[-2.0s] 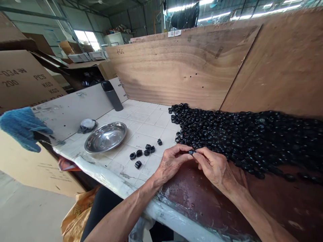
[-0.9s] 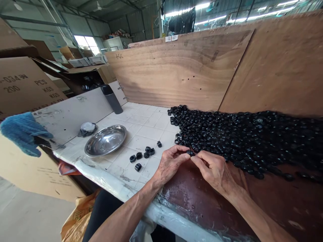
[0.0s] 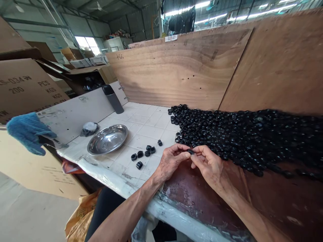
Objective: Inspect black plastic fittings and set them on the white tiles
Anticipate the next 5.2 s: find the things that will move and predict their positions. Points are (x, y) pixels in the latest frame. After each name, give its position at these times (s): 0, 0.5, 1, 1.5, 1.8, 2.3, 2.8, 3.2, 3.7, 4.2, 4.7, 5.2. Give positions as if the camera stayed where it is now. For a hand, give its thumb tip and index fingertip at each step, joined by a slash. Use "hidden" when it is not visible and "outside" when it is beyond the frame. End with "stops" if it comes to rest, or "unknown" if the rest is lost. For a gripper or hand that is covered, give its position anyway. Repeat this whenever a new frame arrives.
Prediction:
black plastic ring fitting: (191, 152) (161, 164) (139, 160) stops
black plastic ring fitting: hidden hidden hidden hidden hidden (181, 158) (186, 157) (188, 156) (189, 154) (188, 154) (189, 155) (189, 157)
left hand: (191, 154)/(188, 150) (163, 165)/(166, 166) (197, 157)/(188, 136) (193, 172)/(187, 160) (183, 166)/(188, 160) (182, 159)/(183, 159) (186, 163)/(184, 152) (189, 162)/(185, 152) (189, 158)/(185, 153) (188, 159)/(187, 155) (188, 159)/(187, 156) (190, 162)/(188, 154)
right hand: (192, 154)/(193, 154) (189, 164)/(194, 169) (205, 161)/(210, 157) (203, 163)/(205, 161) (193, 174)/(191, 173) (193, 167)/(193, 166) (191, 159)/(190, 156) (190, 158)/(189, 155) (192, 156)/(192, 154) (191, 157)/(191, 156) (192, 156)/(191, 153) (192, 154)/(192, 152)

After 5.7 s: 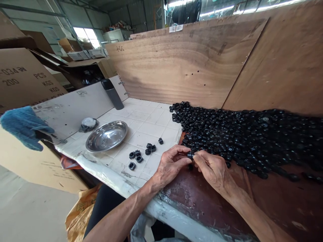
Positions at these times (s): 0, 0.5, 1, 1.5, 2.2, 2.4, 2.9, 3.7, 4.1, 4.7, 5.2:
black plastic ring fitting: (191, 155) (190, 154) (191, 154) (192, 156) (193, 163) (162, 162) (151, 159) stops
black plastic ring fitting: (191, 167) (191, 167) (191, 167) (191, 167) (191, 167) (191, 167) (195, 161) (191, 155) stops
left hand: (193, 161)/(189, 152) (192, 158)/(188, 150) (193, 159)/(189, 151) (193, 162)/(190, 154) (187, 164)/(191, 161) (163, 160)/(166, 159) (181, 154)/(187, 152) (191, 160)/(190, 153) (192, 160)/(192, 154) (193, 158)/(190, 152) (193, 160)/(194, 154)
right hand: (196, 155)/(198, 169) (194, 159)/(195, 162) (194, 157)/(194, 160) (194, 157)/(195, 157) (192, 159)/(195, 165) (191, 171)/(192, 166) (195, 162)/(191, 160) (192, 156)/(195, 151) (196, 158)/(193, 155) (198, 156)/(192, 153) (195, 156)/(194, 154)

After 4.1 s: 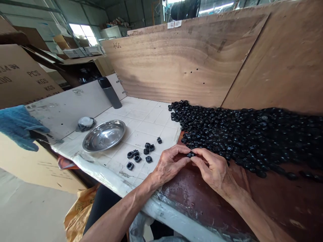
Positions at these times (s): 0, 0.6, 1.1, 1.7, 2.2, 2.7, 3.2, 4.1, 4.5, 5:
black plastic ring fitting: (190, 155) (190, 154) (191, 155) (191, 153) (190, 153) (191, 153) (189, 152) (186, 160) (142, 153) (142, 153)
left hand: (190, 160)/(191, 153) (191, 157)/(189, 152) (191, 160)/(192, 154) (191, 156)/(190, 152) (190, 155)/(190, 150) (191, 155)/(191, 152) (191, 155)/(190, 151) (181, 161)/(186, 159) (176, 146)/(179, 141) (179, 152)/(180, 152)
right hand: (195, 157)/(192, 154) (197, 155)/(191, 153) (194, 156)/(193, 154) (195, 156)/(194, 160) (193, 157)/(196, 161) (194, 156)/(193, 156) (194, 155)/(191, 153) (188, 159)/(190, 169) (193, 160)/(190, 154) (195, 158)/(194, 157)

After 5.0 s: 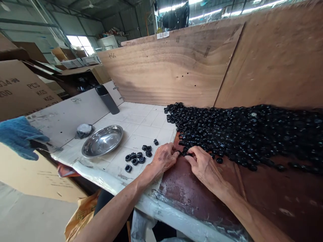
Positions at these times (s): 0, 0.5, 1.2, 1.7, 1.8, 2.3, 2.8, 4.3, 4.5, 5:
left hand: (175, 152)/(175, 152) (178, 159)/(181, 152) (183, 159)/(180, 149) (182, 158)/(183, 151) (181, 159)/(183, 151) (184, 158)/(182, 152) (184, 158)/(181, 151) (183, 155)/(182, 149) stops

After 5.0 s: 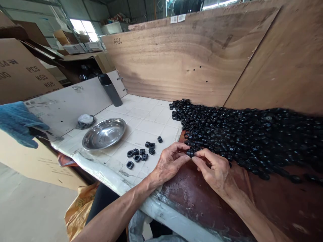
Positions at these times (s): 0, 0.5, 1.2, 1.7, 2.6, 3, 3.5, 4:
black plastic ring fitting: (190, 153) (191, 154) (191, 156) (190, 164) (147, 149) stops
black plastic ring fitting: hidden hidden hidden hidden hidden (179, 149) (188, 150) (191, 152)
left hand: (192, 157)/(190, 150) (193, 157)/(189, 150) (191, 160)/(191, 151) (186, 169)/(197, 166) (191, 149)/(194, 144) (179, 152)/(184, 147) (188, 153)/(186, 144) (191, 154)/(190, 148)
right hand: (194, 157)/(195, 161) (194, 158)/(193, 160) (193, 154)/(194, 160) (191, 158)/(192, 168) (198, 162)/(194, 161) (196, 163)/(193, 162) (195, 155)/(194, 149) (193, 155)/(193, 153)

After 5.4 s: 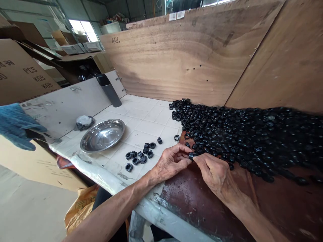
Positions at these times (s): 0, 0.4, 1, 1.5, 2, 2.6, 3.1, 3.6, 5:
black plastic ring fitting: (192, 156) (192, 156) (191, 155) (192, 155) (191, 156) (191, 155) (193, 157) (189, 167) (153, 141)
left hand: (195, 162)/(192, 153) (194, 161)/(191, 153) (193, 157)/(190, 151) (193, 159)/(192, 153) (195, 159)/(193, 153) (194, 158)/(192, 152) (195, 159)/(193, 152) (181, 168)/(191, 163) (189, 163)/(189, 152)
right hand: (197, 158)/(196, 167) (196, 160)/(192, 155) (195, 160)/(193, 158) (197, 157)/(194, 153) (196, 159)/(195, 161) (196, 159)/(194, 159) (196, 160)/(195, 158) unknown

